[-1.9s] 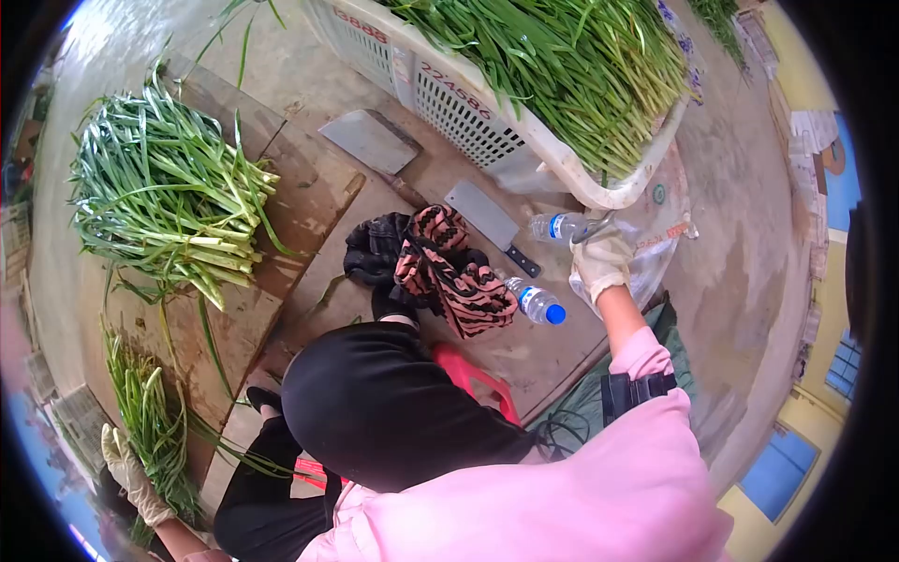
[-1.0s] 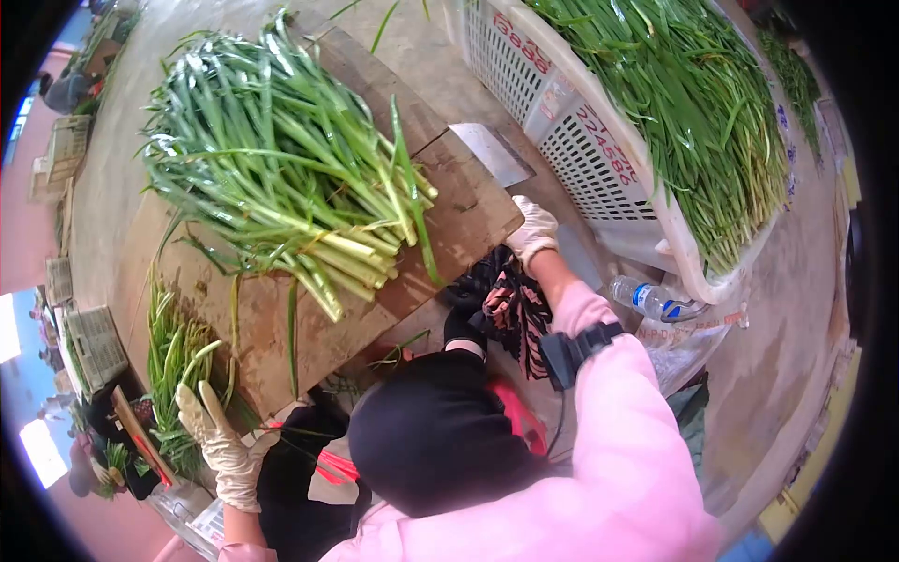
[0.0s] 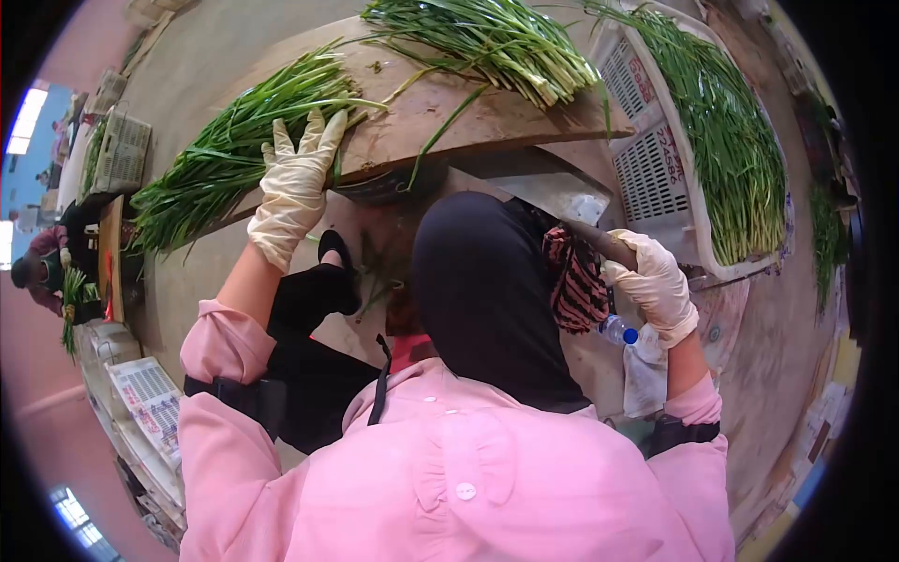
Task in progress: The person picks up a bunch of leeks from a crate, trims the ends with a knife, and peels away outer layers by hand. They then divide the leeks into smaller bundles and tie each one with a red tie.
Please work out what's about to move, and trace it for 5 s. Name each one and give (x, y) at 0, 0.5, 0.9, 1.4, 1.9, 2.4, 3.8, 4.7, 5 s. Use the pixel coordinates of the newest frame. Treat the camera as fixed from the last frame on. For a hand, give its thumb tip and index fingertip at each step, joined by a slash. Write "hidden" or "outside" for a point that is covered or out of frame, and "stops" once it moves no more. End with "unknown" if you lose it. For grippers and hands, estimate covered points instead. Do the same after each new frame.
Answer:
cleaver with wooden handle: (562, 222) (455, 176) hidden hidden hidden hidden hidden hidden hidden
cleaver with black handle: (612, 256) (612, 256) (612, 256) (612, 256) (612, 256) (612, 256) (612, 256) (614, 258) (625, 272)
water bottle with blue cap: (615, 330) (615, 330) (615, 330) (615, 330) (615, 330) (635, 313) (677, 273) stops
left hand: (310, 171)/(342, 117) (317, 172)/(340, 116) (314, 178)/(338, 118) (312, 172)/(342, 117) (316, 170)/(350, 111) (336, 179)/(332, 121) (288, 169)/(291, 144) (292, 138)/(267, 78) (342, 190)/(312, 81)
right hand: (610, 267)/(610, 240) (468, 196)/(477, 184) (401, 174)/(407, 157) (394, 164)/(400, 152) (401, 172)/(406, 166) (636, 311)/(654, 294) (674, 326)/(674, 328) (610, 288)/(619, 288) (635, 285)/(635, 300)

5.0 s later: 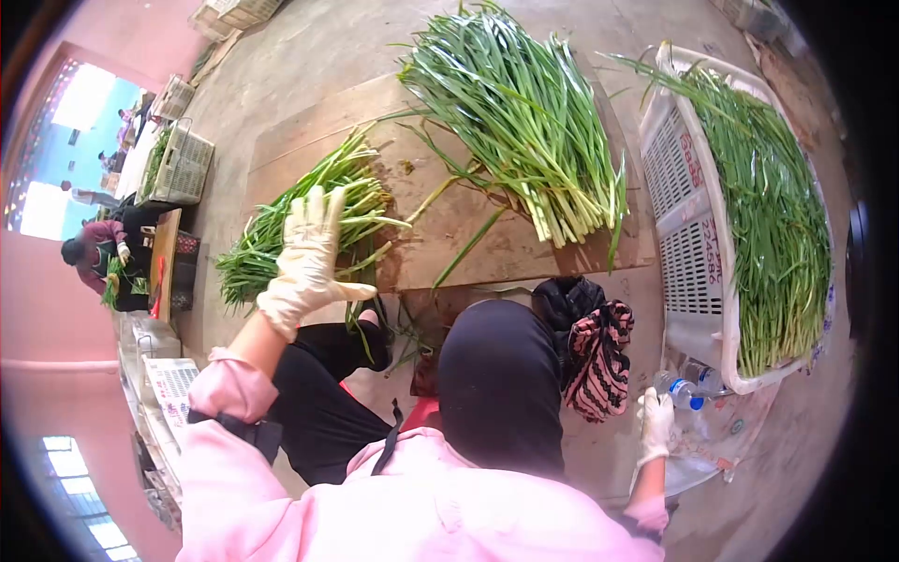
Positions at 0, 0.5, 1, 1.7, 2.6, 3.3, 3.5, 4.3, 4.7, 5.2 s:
bunch of green leeks: (302, 225) (292, 228) (293, 235) (287, 253) (296, 247) (297, 251) stops
cleaver with black handle: (643, 374) (641, 238) (362, 136) (382, 169) (366, 155) (359, 173) (361, 174) (340, 176) (331, 193) (351, 215)
left hand: (365, 292)/(336, 189) (357, 237)/(326, 142) (355, 232)/(337, 156) (352, 241)/(347, 226) (330, 190)/(329, 178) (366, 233)/(332, 155) (367, 233)/(335, 171) (362, 226)/(325, 174) (363, 240)/(328, 180) (360, 236)/(333, 186)
right hand: (650, 388)/(647, 402) (649, 358)/(625, 385) (389, 165)/(401, 191) (409, 202)/(418, 227) (391, 191)/(401, 214) (391, 202)/(399, 224) (390, 209)/(397, 226) (366, 219)/(376, 231) (369, 240)/(385, 241) (381, 254)/(398, 263)

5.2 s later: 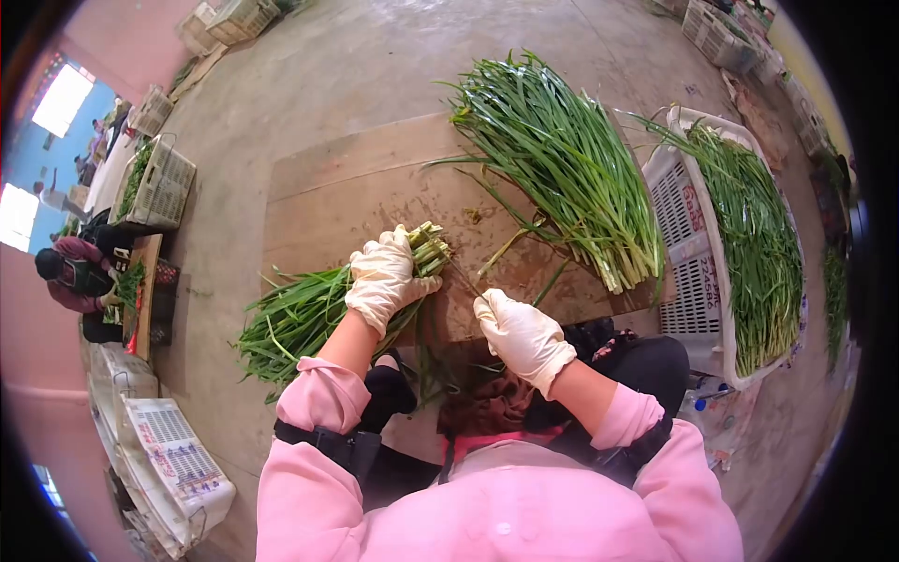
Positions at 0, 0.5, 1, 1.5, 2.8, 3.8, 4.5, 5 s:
bunch of green leeks: (337, 302) (337, 305) (339, 300) (366, 213) (357, 224) (357, 224) (356, 230) (300, 194)
cleaver with black handle: (457, 268) (452, 262) (450, 239) (735, 273) hidden hidden hidden hidden
left hand: (434, 285)/(397, 230) (434, 283)/(400, 232) (436, 312)/(427, 263) (421, 297)/(461, 246) (344, 318)/(346, 319) (295, 276)/(294, 290) (318, 199)/(341, 194) (305, 264)/(292, 171)
right hand: (479, 307)/(489, 314) (470, 292)/(481, 301) (463, 273)/(465, 289) (728, 340)/(713, 347) (459, 213)/(450, 193) (428, 198)/(424, 200) (326, 218)/(326, 212) (317, 289)/(288, 216)

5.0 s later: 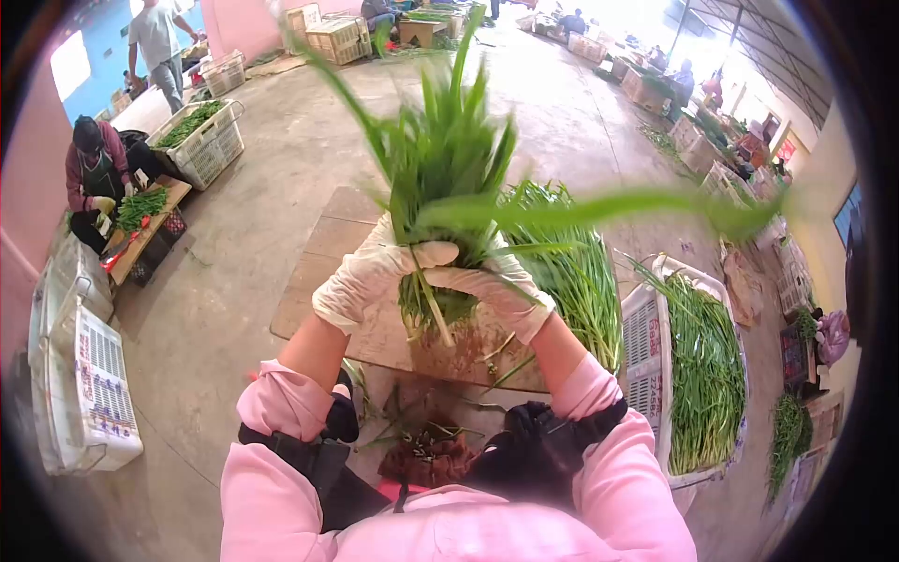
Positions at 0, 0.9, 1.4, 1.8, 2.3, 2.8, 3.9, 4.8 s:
bunch of green leeks: (442, 211) (435, 240) (442, 234) (510, 235) (505, 259) (558, 271) (544, 281) (585, 271)
few loose leek stalks: hidden hidden hidden (397, 231) (397, 231) (397, 231) (343, 284) (345, 306)
left hand: (452, 245)/(446, 196) (466, 244)/(473, 217) (470, 259)/(440, 188) (327, 242)/(332, 225) (304, 306)/(317, 307) (371, 286)/(391, 296) (359, 281)/(372, 291) (340, 281)/(351, 292)
right hand: (432, 268)/(432, 218) (443, 229)/(426, 213) (444, 225)/(437, 198) (523, 208)/(521, 197) (551, 214)/(540, 183) (597, 217)/(580, 198) (619, 221)/(608, 207) (664, 212)/(650, 204)

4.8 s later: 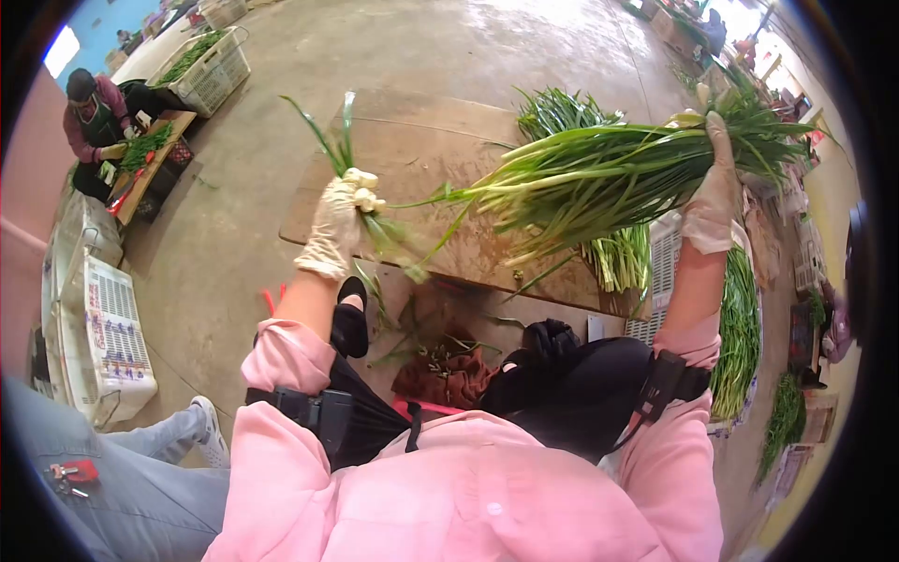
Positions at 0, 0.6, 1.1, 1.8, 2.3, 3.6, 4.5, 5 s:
bunch of green leeks: (625, 169) (643, 169) (658, 176) (643, 194) (676, 177) (512, 146) (381, 167) (392, 182)
few loose leek stalks: (360, 194) (379, 207) (446, 319) (441, 344) (441, 344) hidden hidden hidden
left hand: (355, 170)/(367, 181) (369, 177)/(389, 185) (447, 325)/(445, 302) (487, 232)/(490, 251) (433, 321)/(427, 295) (541, 158)/(530, 101) (351, 101)/(353, 99) (343, 117)/(351, 117)
right hand: (709, 119)/(695, 110) (731, 121)/(717, 108) (749, 133)/(730, 123) (725, 138)/(714, 124) (754, 139)/(744, 125) (499, 62)/(472, 57) (509, 216)/(513, 167) (541, 188)/(530, 181)

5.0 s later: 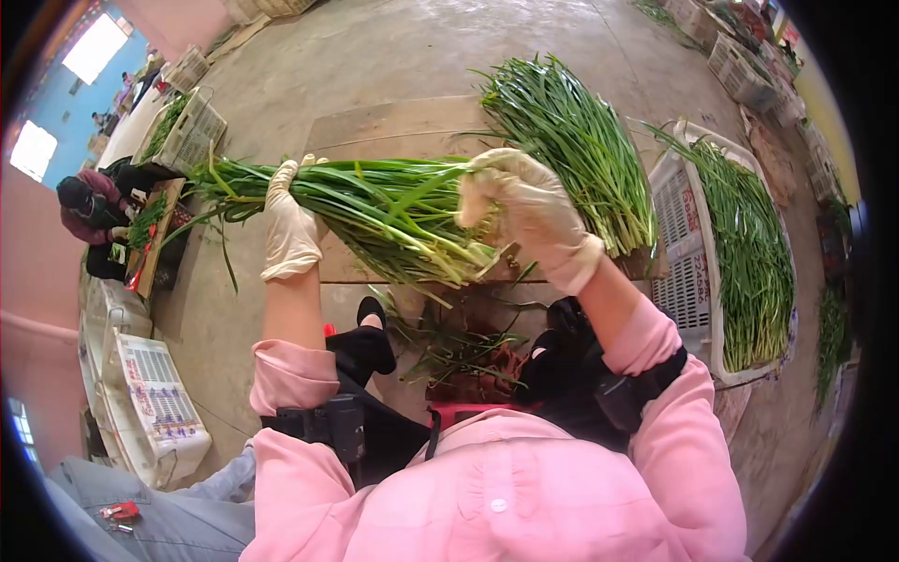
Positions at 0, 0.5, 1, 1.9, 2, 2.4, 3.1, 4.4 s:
bunch of green leeks: (358, 208) (321, 213) (294, 209) (319, 200) (325, 199) (311, 204) (315, 203) (436, 185)
single leek leaf: (435, 190) (443, 275) (463, 283) hidden hidden hidden hidden hidden
left hand: (291, 162)/(301, 158) (249, 184)/(261, 176) (223, 188)/(236, 182) (244, 171)/(256, 159) (251, 169)/(262, 157) (239, 177)/(250, 167) (241, 181)/(253, 169) (344, 191)/(337, 196)
right hand: (481, 180)/(468, 177) (528, 303)/(522, 304) (549, 306)/(542, 309) (417, 258)/(419, 252) (421, 257)/(424, 256) (465, 293)/(473, 297) (444, 267)/(444, 275) (505, 175)/(526, 130)

